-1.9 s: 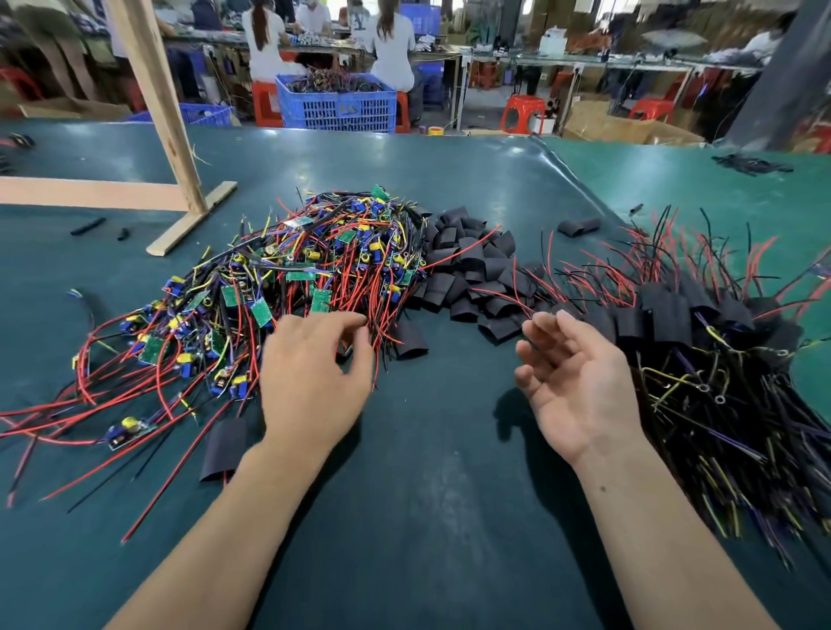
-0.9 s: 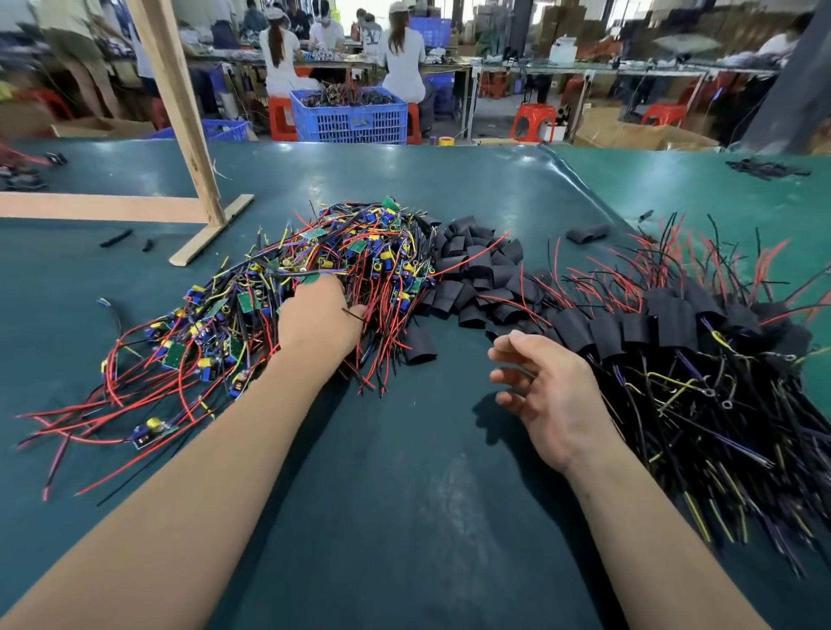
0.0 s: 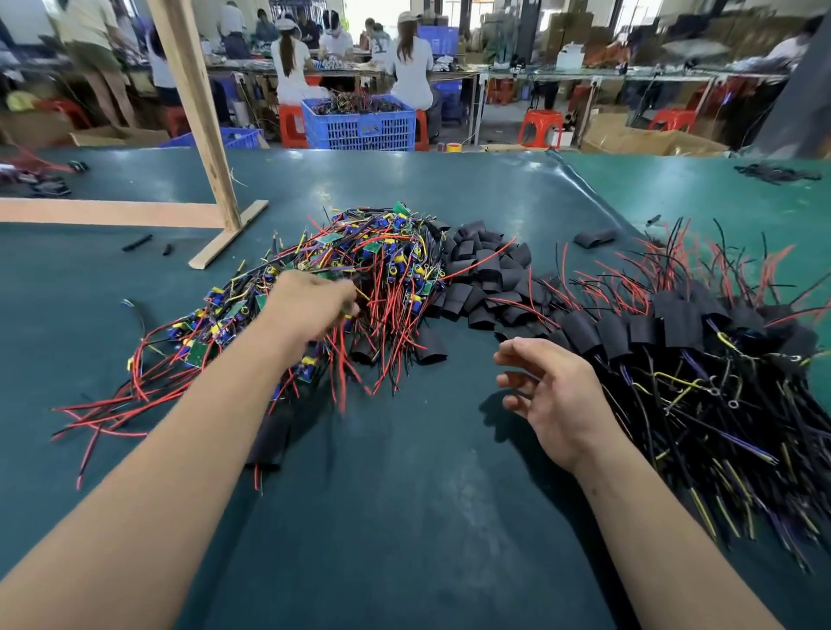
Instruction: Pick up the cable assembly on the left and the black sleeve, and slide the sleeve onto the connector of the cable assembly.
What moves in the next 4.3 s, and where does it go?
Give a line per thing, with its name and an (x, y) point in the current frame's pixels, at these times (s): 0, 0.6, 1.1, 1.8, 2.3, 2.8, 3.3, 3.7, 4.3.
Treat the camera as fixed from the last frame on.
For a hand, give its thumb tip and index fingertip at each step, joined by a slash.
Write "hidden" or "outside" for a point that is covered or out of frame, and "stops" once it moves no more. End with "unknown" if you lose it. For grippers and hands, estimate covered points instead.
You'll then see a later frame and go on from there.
cable assembly with green circuit board: (340, 312) (489, 356) (523, 348) (547, 330) (586, 327) (614, 324) (601, 330) (576, 331) (572, 332)
black sleeve: (430, 346) (433, 351) (436, 356) (447, 400) (441, 405) (424, 350) (435, 358) (412, 336) (416, 340)
left hand: (356, 296)/(356, 307) (501, 362)/(494, 327) (436, 363)/(439, 329) (420, 397)/(455, 373) (453, 414)/(457, 382) (430, 369)/(424, 330) (446, 377)/(434, 333) (426, 354)/(403, 307) (431, 358)/(406, 311)
right hand: (511, 343)/(499, 349) (509, 323)/(465, 332) (535, 316)/(518, 321) (532, 330)/(538, 315) (558, 315)/(567, 297) (572, 310)/(585, 299) (565, 313)/(579, 305) (541, 320)/(551, 311) (536, 324)/(544, 315)

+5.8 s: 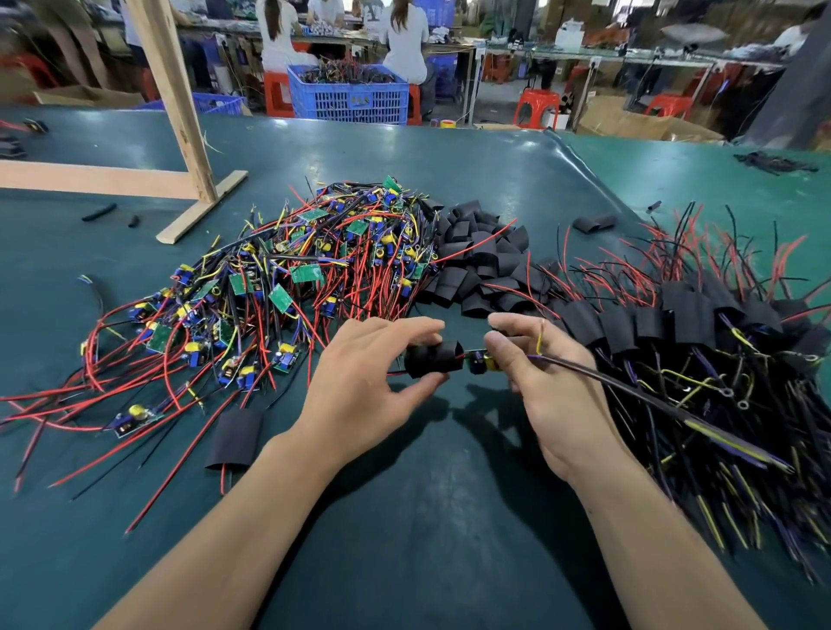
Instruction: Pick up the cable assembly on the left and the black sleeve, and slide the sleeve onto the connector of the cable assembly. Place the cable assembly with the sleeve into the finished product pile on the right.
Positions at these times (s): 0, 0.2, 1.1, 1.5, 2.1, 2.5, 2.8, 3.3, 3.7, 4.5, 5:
cable assembly with green circuit board: (482, 361) (484, 360) (468, 361) (467, 362) (469, 360) (478, 358) (549, 313) (627, 331) (695, 346) stops
black sleeve: (434, 359) (441, 363) (438, 364) (442, 366) (442, 365) (448, 364) (524, 302) (615, 318) (695, 333) stops
left hand: (441, 377)/(439, 323) (451, 385)/(445, 326) (449, 382)/(444, 334) (452, 383)/(448, 333) (456, 382)/(448, 322) (452, 382)/(451, 333) (436, 341)/(426, 313) (413, 332)/(418, 307) (406, 332)/(410, 310) (320, 313)/(312, 312) (342, 324)/(333, 316)
right hand: (489, 334)/(484, 326) (492, 333)/(497, 340) (473, 369)/(475, 359) (473, 365)/(473, 356) (479, 359)/(477, 353) (468, 370)/(462, 374) (523, 319)/(531, 329) (669, 321)/(623, 325) (584, 321)/(559, 321) (508, 338)/(493, 356) (533, 319)/(524, 338)

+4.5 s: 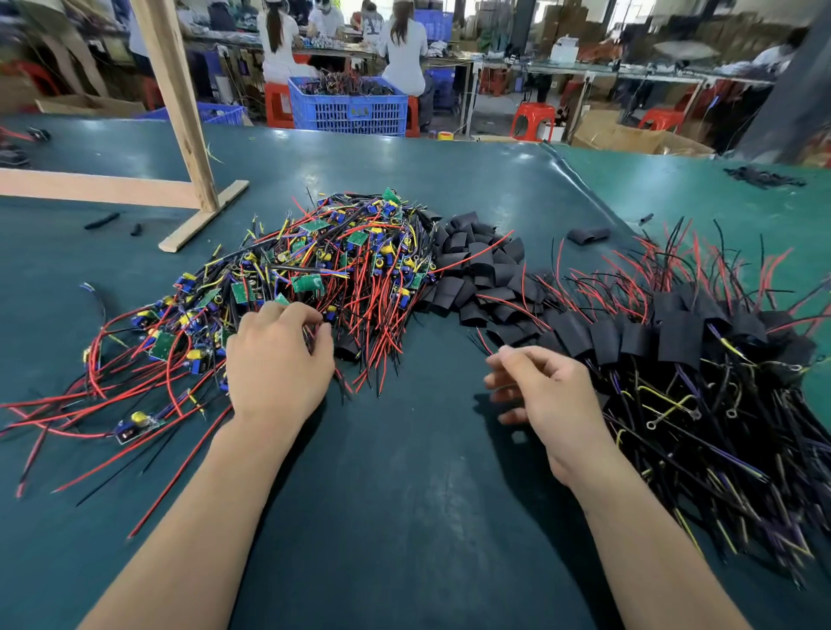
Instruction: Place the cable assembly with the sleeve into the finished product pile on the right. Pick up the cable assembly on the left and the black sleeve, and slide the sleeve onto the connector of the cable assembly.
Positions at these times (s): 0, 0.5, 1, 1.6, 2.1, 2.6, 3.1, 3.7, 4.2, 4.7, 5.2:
cable assembly with green circuit board: (306, 283) (306, 283) (306, 283) (310, 276) (263, 165) (477, 317) (473, 350) (488, 378) (489, 356) (515, 348) (532, 340)
left hand: (320, 322)/(312, 321) (342, 333)/(333, 325) (339, 337)/(329, 328) (306, 287)/(296, 271) (275, 167)/(264, 153) (451, 289)/(465, 295) (448, 340)/(450, 331) (462, 369)/(472, 344) (434, 368)/(434, 357) (444, 337)/(442, 317) (467, 321)/(458, 313)
right hand: (504, 347)/(489, 365) (528, 329)/(520, 348) (517, 338)/(511, 354) (498, 346)/(489, 362) (501, 338)/(495, 358) (494, 330)/(464, 328) (489, 341)/(470, 333) (496, 332)/(451, 349) (500, 342)/(501, 346) (531, 334)/(524, 328) (543, 330)/(540, 322)

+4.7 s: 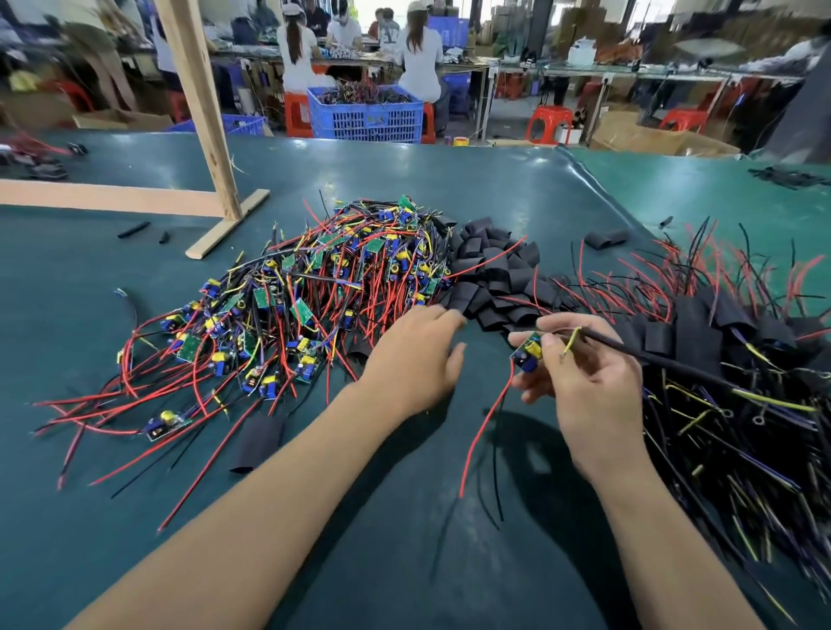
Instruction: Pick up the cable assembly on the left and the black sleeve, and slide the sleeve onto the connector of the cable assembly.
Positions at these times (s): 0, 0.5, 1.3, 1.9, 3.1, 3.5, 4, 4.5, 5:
cable assembly with green circuit board: (528, 352) (544, 345) (603, 343) (621, 342) (574, 353) (551, 348) (489, 361) (482, 363) (481, 369)
black sleeve: hidden hidden (430, 371) (418, 356) (428, 364) (434, 368) (441, 369) (446, 375) (446, 374)
left hand: (458, 341)/(456, 322) (482, 326)/(473, 318) (433, 392)/(427, 336) (426, 375)/(413, 319) (433, 379)/(434, 331) (436, 384)/(438, 333) (449, 389)/(448, 340) (451, 396)/(453, 345) (450, 392)/(455, 344)
right hand: (544, 338)/(538, 333) (557, 334)/(553, 327) (559, 327)/(573, 319) (572, 323)/(586, 315) (535, 347)/(537, 342) (523, 341)/(522, 324) (490, 367)/(482, 348) (497, 360)/(497, 351) (496, 372)/(496, 363)

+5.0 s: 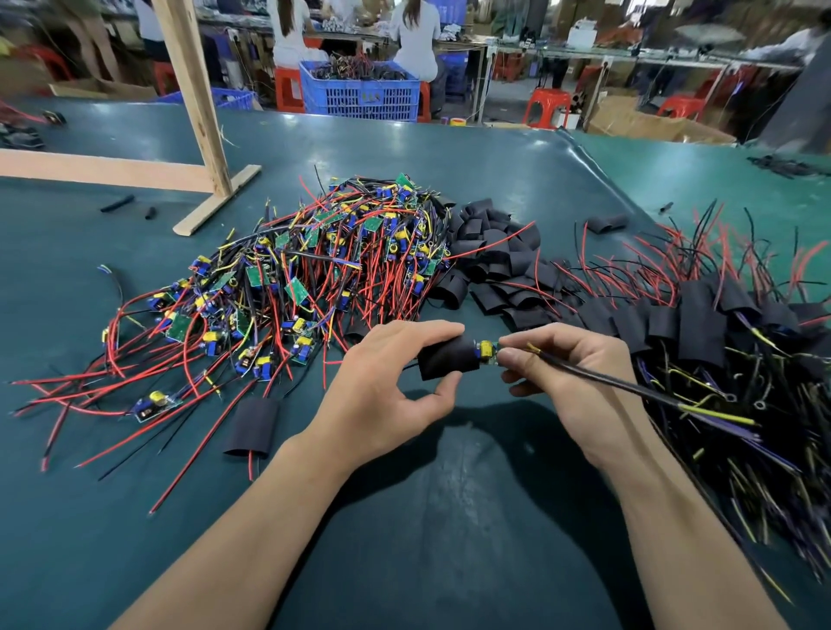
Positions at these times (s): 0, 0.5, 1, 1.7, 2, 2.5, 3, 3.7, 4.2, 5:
black sleeve: (448, 356) (446, 361) (449, 364) (455, 364) (458, 366) (454, 357) (458, 362) (458, 353) (463, 348) (612, 316)
left hand: (452, 374)/(457, 326) (452, 377)/(458, 327) (458, 378)/(461, 328) (460, 379)/(466, 327) (463, 379)/(468, 332) (462, 373)/(450, 327) (464, 376)/(453, 331) (467, 374)/(451, 320) (460, 370)/(438, 325) (429, 331)/(427, 317)
right hand: (499, 354)/(500, 345) (494, 355)/(495, 345) (493, 357)/(489, 349) (486, 354)/(490, 351) (486, 354)/(488, 352) (486, 342)/(486, 340) (484, 349)/(487, 356) (481, 345)/(481, 353) (482, 342)/(465, 349) (677, 305)/(642, 295)

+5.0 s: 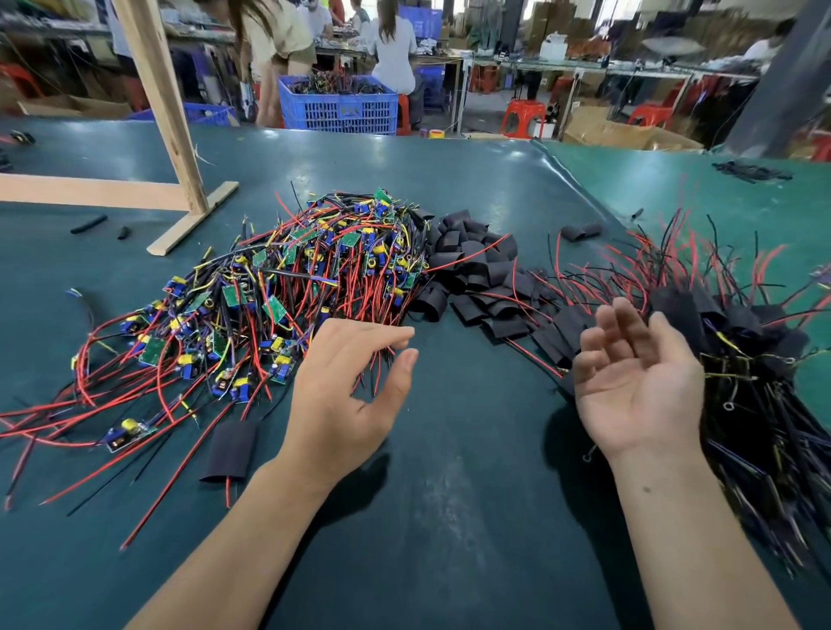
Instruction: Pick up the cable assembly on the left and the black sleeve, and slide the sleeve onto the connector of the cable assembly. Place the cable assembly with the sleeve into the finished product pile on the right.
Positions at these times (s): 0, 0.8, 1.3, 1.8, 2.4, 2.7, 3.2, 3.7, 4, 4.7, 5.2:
left hand: (406, 347)/(404, 333) (398, 357)/(401, 348) (392, 359)/(395, 349) (387, 357)/(392, 349) (379, 356)/(384, 350) (381, 356)/(386, 351) (370, 356)/(366, 343) (293, 296)/(291, 261) (336, 304)/(342, 298) (346, 262)/(338, 251) (347, 252)/(347, 244)
right hand: (646, 312)/(612, 304) (492, 341)/(475, 372) (528, 348)/(520, 355) (551, 343)/(539, 351) (555, 341)/(541, 347) (552, 340)/(540, 349) (502, 354)/(496, 365) (479, 360)/(475, 372) (478, 362)/(475, 376) (475, 359)/(471, 374) (477, 355)/(474, 372)

